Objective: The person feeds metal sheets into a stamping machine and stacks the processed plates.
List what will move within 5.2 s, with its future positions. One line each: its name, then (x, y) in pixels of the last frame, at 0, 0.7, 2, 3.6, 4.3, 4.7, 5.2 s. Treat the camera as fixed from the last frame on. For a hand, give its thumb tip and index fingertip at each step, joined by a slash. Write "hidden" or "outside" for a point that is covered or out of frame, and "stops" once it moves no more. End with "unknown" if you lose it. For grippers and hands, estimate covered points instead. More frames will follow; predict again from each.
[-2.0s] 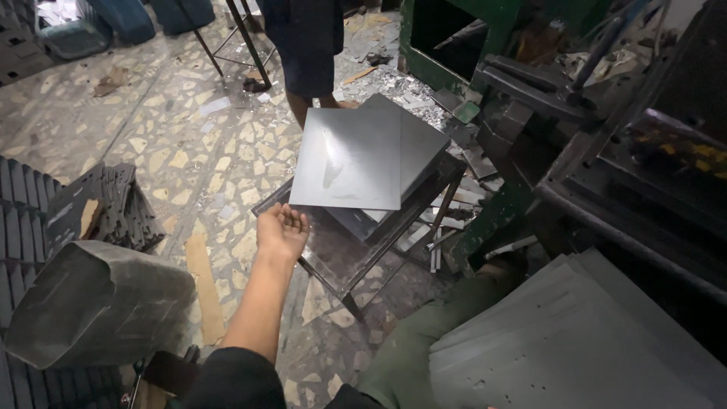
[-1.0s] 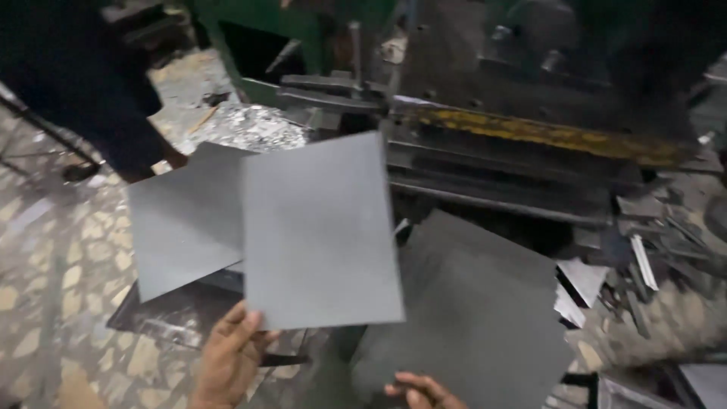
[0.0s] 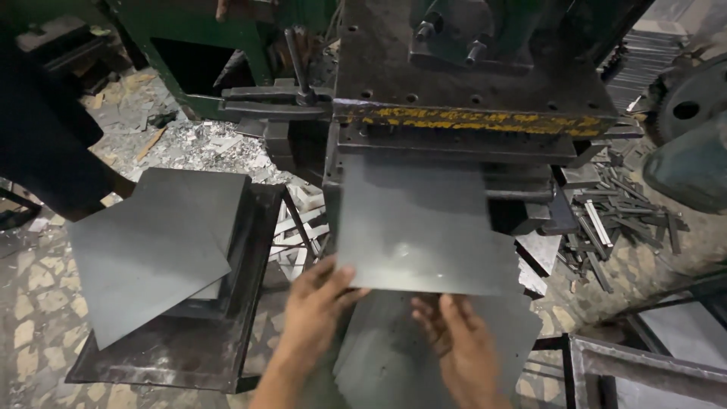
grey metal sheet: (415, 225) (430, 171) (455, 173) (445, 351) stops
grey metal sheet: (148, 261) (148, 261) (148, 261) (148, 261) (133, 243) (366, 252) (427, 181)
left hand: (340, 267)/(341, 257) (373, 186)/(377, 193) (393, 187)/(398, 209) (299, 279)/(296, 264) (61, 325)/(69, 315) (276, 310)/(289, 302) (373, 209)/(374, 205)
right hand: (449, 298)/(435, 290) (454, 193)/(450, 193) (472, 195)/(462, 199) (445, 406)/outside (441, 359)/(429, 370) (401, 384)/(390, 351) (461, 216)/(454, 216)

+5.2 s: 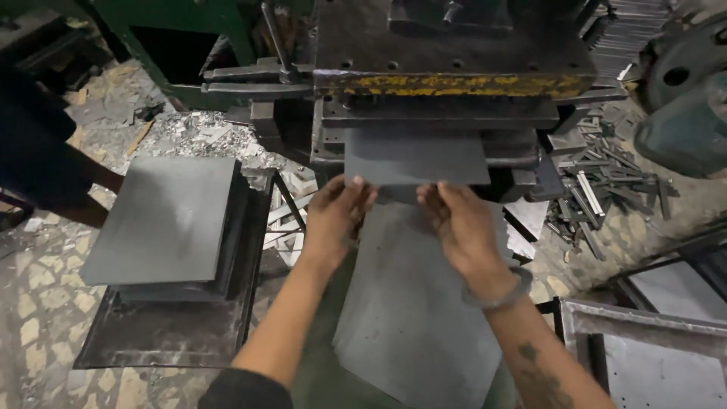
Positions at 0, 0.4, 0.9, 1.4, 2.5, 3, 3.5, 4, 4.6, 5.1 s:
grey metal sheet: (415, 157) (419, 146) (424, 147) (428, 146) (438, 147) (432, 191) (431, 312) stops
grey metal sheet: (165, 219) (165, 219) (165, 219) (165, 219) (165, 219) (165, 219) (165, 219) (179, 244) (291, 262) (412, 173)
left hand: (357, 181)/(359, 179) (359, 160)/(365, 165) (371, 162)/(377, 168) (376, 161)/(378, 191) (378, 155)/(384, 176) (371, 248)/(373, 226) (311, 269)/(309, 259) (243, 270)/(202, 244) (203, 278)/(214, 266) (351, 175)/(362, 174)
right hand: (446, 186)/(438, 186) (443, 165)/(439, 165) (455, 166)/(452, 169) (457, 165)/(447, 170) (460, 161)/(449, 167) (457, 254)/(443, 256) (435, 385)/(427, 395) (436, 345)/(423, 357) (409, 350)/(399, 339) (449, 214)/(438, 214)

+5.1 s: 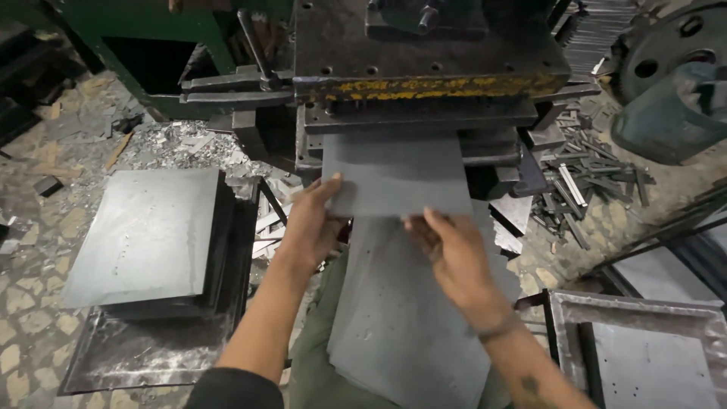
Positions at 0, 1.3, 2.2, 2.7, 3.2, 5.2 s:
grey metal sheet: (395, 173) (416, 142) (420, 144) (424, 235) (407, 295) (407, 295)
grey metal sheet: (148, 236) (148, 236) (148, 236) (148, 236) (148, 236) (126, 247)
left hand: (336, 177)/(347, 176) (357, 161)/(366, 166) (360, 156)/(368, 160) (355, 320)/(367, 306) (293, 274)/(288, 258) (55, 313)/(49, 328)
right hand: (434, 211)/(423, 211) (446, 154)/(439, 154) (447, 153)/(441, 156) (455, 321)/(448, 315) (443, 371)/(435, 376) unknown

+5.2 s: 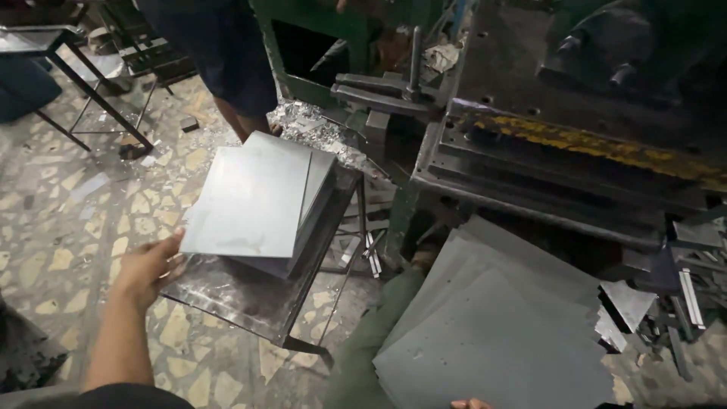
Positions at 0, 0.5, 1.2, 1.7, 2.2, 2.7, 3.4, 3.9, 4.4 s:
grey metal sheet: (250, 202) (248, 203) (357, 260) (540, 239) (543, 199) (560, 210) (559, 211) (515, 365) (487, 388)
left hand: (183, 234)/(172, 244) (186, 242)/(197, 247) (265, 294)/(274, 274) (449, 251)/(454, 241) (464, 196)/(471, 206) (483, 203)/(489, 213) (484, 197)/(487, 202) (417, 398)/(415, 387) (432, 342)/(414, 327)

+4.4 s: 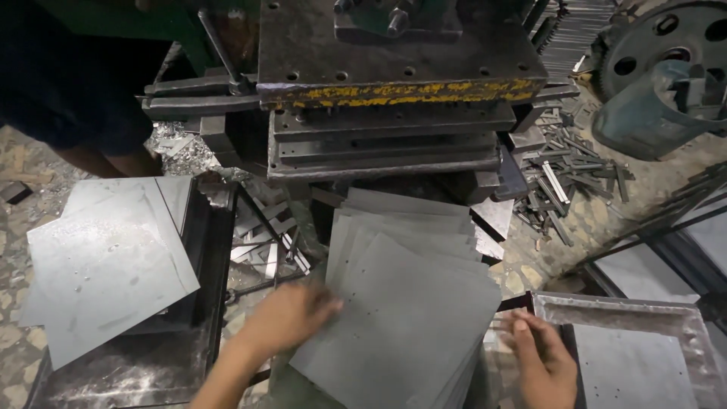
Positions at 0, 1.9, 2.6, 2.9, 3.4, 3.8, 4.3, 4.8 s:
stack of punched metal plates: hidden (440, 342) (477, 293) outside (688, 385) (681, 397) stops
left hand: (338, 309)/(321, 303) (354, 313)/(354, 247) (401, 303)/(390, 285) (548, 333)/(525, 321) (507, 355)/(505, 353) (312, 255)/(311, 264) (310, 254)/(309, 255) (334, 236)/(327, 228)
right hand: (520, 325)/(514, 315) (546, 294)/(521, 266) (494, 323)/(490, 318) (638, 351)/(626, 360) (626, 385)/(692, 397) (653, 401)/outside (632, 361)/(661, 369) (493, 280)/(478, 274)

